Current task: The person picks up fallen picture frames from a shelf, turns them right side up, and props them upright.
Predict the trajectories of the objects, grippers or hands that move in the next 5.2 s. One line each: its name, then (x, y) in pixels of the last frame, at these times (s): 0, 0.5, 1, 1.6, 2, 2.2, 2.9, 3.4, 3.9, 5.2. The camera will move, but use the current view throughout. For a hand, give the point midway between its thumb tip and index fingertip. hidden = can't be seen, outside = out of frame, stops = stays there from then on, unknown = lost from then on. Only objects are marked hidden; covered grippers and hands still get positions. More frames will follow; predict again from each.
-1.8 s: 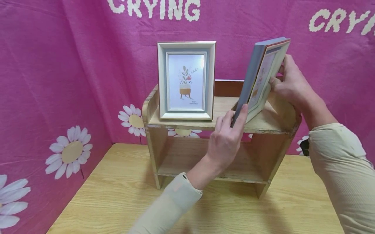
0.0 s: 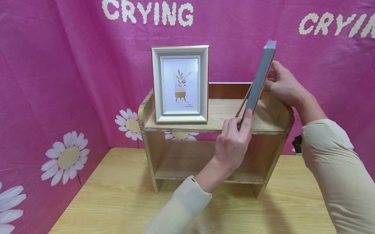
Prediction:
left hand: (249, 118) (249, 118) (243, 116) (243, 105) (239, 106) (237, 107) (237, 110) (239, 110) (241, 104) (236, 102)
right hand: (260, 73) (268, 57) (256, 67) (253, 65) (248, 65) (246, 67) (252, 69) (259, 64) (258, 65) (252, 64)

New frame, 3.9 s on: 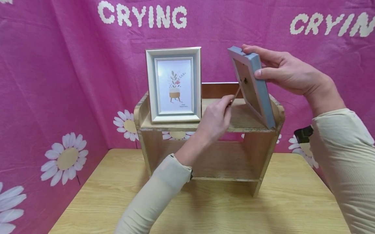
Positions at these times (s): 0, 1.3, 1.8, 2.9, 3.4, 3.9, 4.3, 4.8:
cream and blue picture frame: (253, 87) (252, 87) (251, 88) (246, 89) (244, 87) (242, 85) stops
left hand: (233, 103) (229, 101) (228, 101) (234, 105) (249, 110) (244, 109) (240, 110) (231, 110)
right hand: (248, 65) (242, 65) (240, 63) (233, 62) (229, 60) (228, 56) (233, 53) (235, 52)

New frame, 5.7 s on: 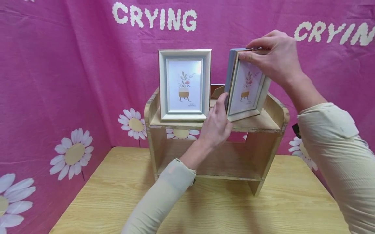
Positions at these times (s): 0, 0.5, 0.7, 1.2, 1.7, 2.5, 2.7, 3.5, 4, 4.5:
right hand: (243, 54) (256, 55) (257, 55) (262, 55) (264, 55) (267, 54) (265, 53) (265, 51) (261, 54) (265, 54)

